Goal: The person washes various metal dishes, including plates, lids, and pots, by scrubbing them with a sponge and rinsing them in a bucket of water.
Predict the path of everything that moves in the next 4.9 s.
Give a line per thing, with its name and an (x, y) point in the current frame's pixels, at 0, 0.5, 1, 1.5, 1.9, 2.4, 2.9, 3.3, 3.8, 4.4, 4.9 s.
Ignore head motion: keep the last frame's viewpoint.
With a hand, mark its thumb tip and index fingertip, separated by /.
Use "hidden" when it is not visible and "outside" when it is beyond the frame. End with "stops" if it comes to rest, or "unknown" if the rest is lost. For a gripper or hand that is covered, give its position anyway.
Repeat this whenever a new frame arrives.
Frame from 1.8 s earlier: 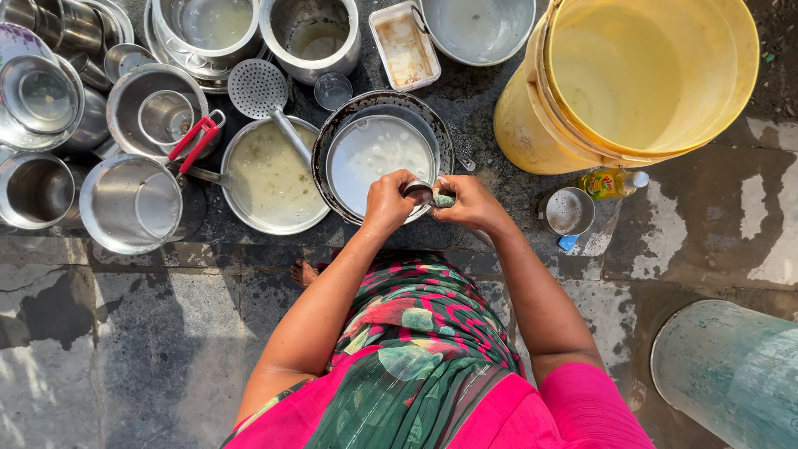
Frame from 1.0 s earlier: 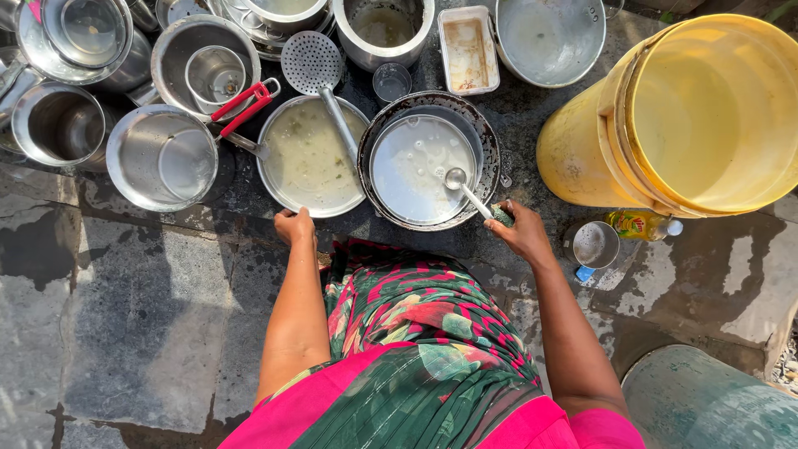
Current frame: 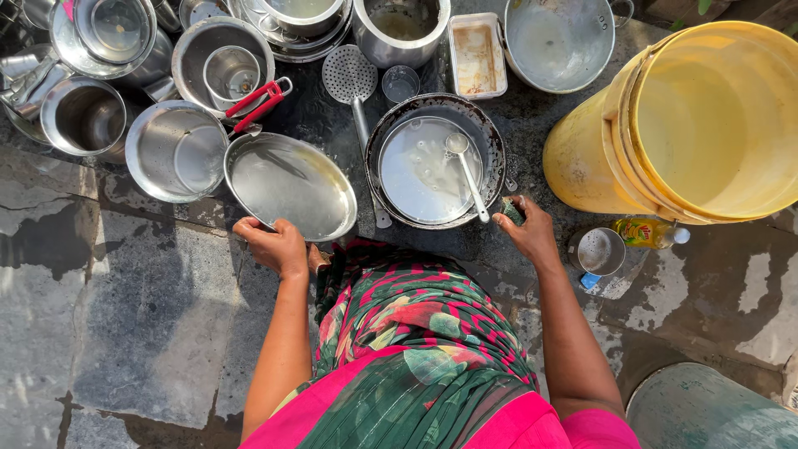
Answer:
round steel plate: (291, 187) (290, 185) (276, 136) (396, 120) (473, 159) (471, 162) (442, 158) (410, 153) (471, 179) (449, 183) (440, 176)
green scrub pad: (512, 212) (522, 213) (525, 207) (409, 192) (422, 119) (472, 94) (467, 130) (437, 188) (422, 116) (387, 159) (495, 217)
left hand: (275, 225)/(256, 222) (263, 232)/(246, 227) (238, 194)/(238, 210) (311, 167)/(299, 150) (378, 160)/(371, 134) (377, 158)/(374, 131) (350, 167)/(341, 139) (329, 171)/(316, 143) (388, 164)/(381, 139) (365, 167)/(363, 142) (344, 164)/(351, 141)
right hand: (492, 218)/(508, 201) (505, 217)/(517, 200) (507, 211)/(534, 194) (401, 235)/(395, 194) (408, 166)/(405, 114) (451, 143)/(458, 88) (445, 174)/(456, 124) (429, 230)/(431, 188) (420, 173)/(410, 123) (393, 222)/(376, 180) (487, 228)/(484, 212)

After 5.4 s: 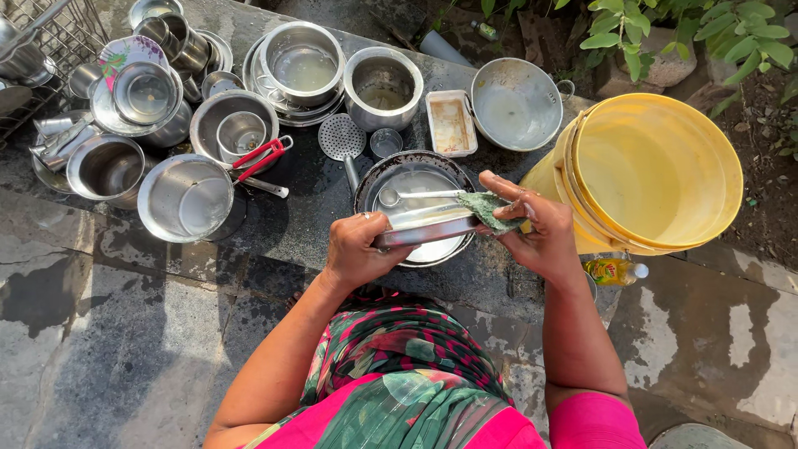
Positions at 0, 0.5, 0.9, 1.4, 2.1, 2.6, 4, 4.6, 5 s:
round steel plate: (430, 224) (432, 243) (446, 243) (484, 225) (483, 218) (463, 192) (454, 190) (485, 148) (489, 140)
green scrub pad: (490, 211) (470, 233) (475, 235) (554, 198) (556, 173) (416, 205) (524, 188) (528, 260) (528, 260)
left hand: (412, 247)/(385, 241) (439, 254)/(414, 247) (465, 259)/(439, 247) (465, 254)/(435, 243) (422, 223)/(436, 238) (380, 193)/(404, 200) (387, 185)/(408, 198) (457, 125)/(468, 134) (494, 103)/(495, 122)
right hand: (483, 223)/(500, 209) (459, 250)/(470, 230) (483, 253)/(496, 231) (543, 204)/(536, 202) (566, 166)/(552, 175) (405, 241)/(401, 204) (524, 191)/(526, 173) (609, 171)/(605, 163) (609, 144)/(594, 149)

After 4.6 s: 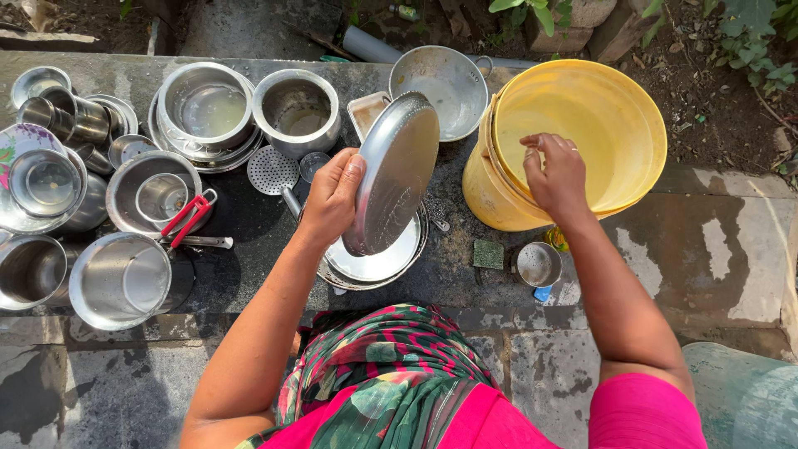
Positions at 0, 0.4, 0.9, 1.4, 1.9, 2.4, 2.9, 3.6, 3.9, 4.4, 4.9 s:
round steel plate: (393, 173) (400, 160) (394, 135) (395, 125) (400, 134) (391, 122) (389, 121) (372, 126) (374, 122) (405, 119) (416, 116)
left hand: (357, 160)/(373, 164) (393, 123)/(402, 139) (362, 102)/(373, 119) (332, 102)/(345, 110) (333, 114)/(346, 116) (399, 184)/(408, 181) (395, 187)/(400, 181) (372, 194)/(387, 181) (385, 192)/(393, 178) (348, 190)/(346, 183) (334, 148)/(351, 170)
right hand: (533, 153)/(527, 145) (534, 116)/(521, 125) (552, 151)/(548, 155) (554, 112)/(547, 111) (494, 85)/(477, 74) (544, 128)/(529, 135) (554, 126)/(549, 131) (432, 160)/(442, 152) (426, 163)/(424, 159) (448, 156)/(459, 135) (466, 155)/(479, 137)

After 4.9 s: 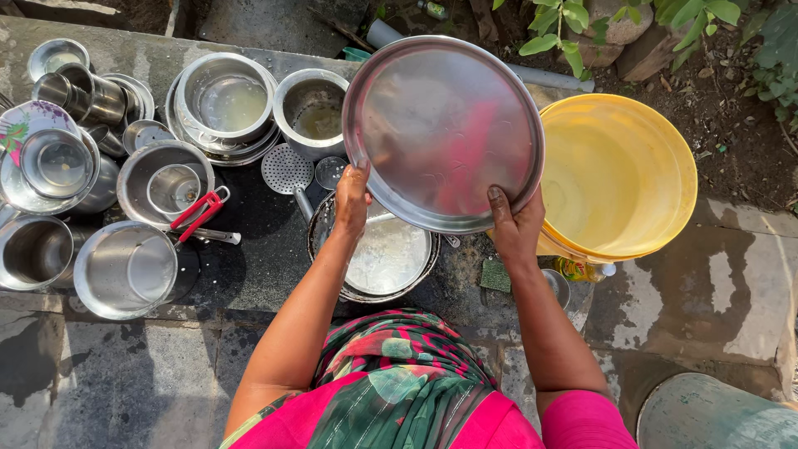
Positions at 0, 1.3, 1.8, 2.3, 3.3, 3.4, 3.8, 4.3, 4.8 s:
round steel plate: (443, 135) (401, 176) (409, 171) (390, 187) (410, 172) (404, 171) (355, 205) (290, 253) (282, 248)
small steel ladle: (380, 217) (380, 217) (380, 217) (380, 217) (380, 217) (380, 217) (380, 217) (367, 245) (344, 257)
left hand: (351, 155)/(367, 179) (334, 184)/(329, 179) (356, 182)/(348, 181) (374, 210)/(380, 202) (367, 190)/(354, 190) (359, 193)/(347, 190) (311, 232)/(297, 230) (255, 291)/(240, 298) (244, 290)/(227, 298)
right hand: (493, 187)/(508, 168) (596, 178)/(590, 180) (538, 145)/(522, 134) (555, 152)/(544, 157) (448, 169)/(419, 165) (446, 181)/(414, 169) (402, 231)/(393, 226) (366, 242)/(371, 234) (373, 254)/(365, 248)

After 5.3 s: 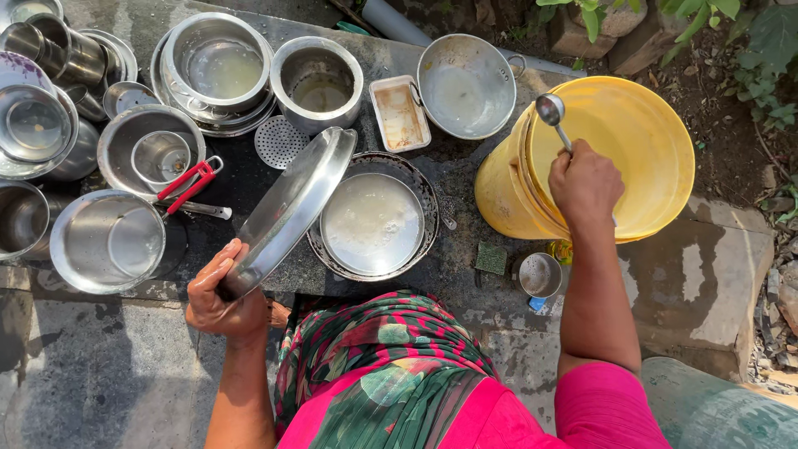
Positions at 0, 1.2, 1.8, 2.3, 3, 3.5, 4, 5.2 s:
round steel plate: (288, 212) (232, 239) outside outside outside outside hidden hidden
small steel ladle: (560, 130) (509, 131) (256, 191) outside hidden hidden hidden hidden
steel lid with white knob: (372, 224) (372, 224) (372, 224) (372, 224) (372, 224) (372, 224) (372, 224) (409, 234)
left hand: (247, 249)/(228, 264) (198, 281)/(181, 296) outside outside outside outside unknown
right hand: (565, 157)/(569, 161) (527, 157)/(520, 135) (274, 210)/(275, 192) outside (75, 211)/(79, 195) (360, 272)/(369, 261) (382, 291)/(388, 283) (384, 273)/(383, 263)

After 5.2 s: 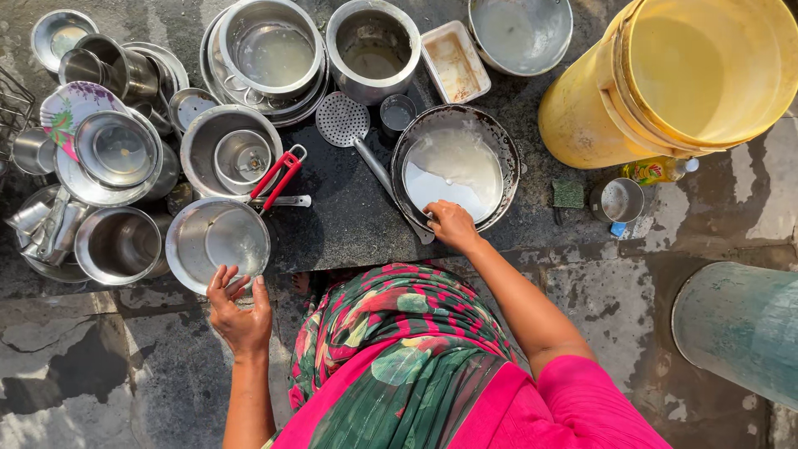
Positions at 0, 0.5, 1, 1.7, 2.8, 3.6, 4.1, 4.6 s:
steel lid with white knob: (453, 175) (459, 165) (459, 173) (448, 157) (528, 167) (545, 122) (557, 99) (540, 71)
left hand: (259, 278)/(222, 265) (267, 281)/(240, 267) (272, 282)/(249, 265) (278, 287)/(258, 274) (343, 256)/(326, 231) (512, 145)/(496, 133) (526, 107)/(513, 96) (501, 76)/(494, 73)
right hand: (431, 222)/(428, 212) (440, 212)/(433, 199) (441, 221)/(426, 207) (452, 203)/(450, 188) (562, 186)/(561, 179) (690, 69)/(678, 71) (655, 37)/(633, 36) (664, 19)/(635, 30)

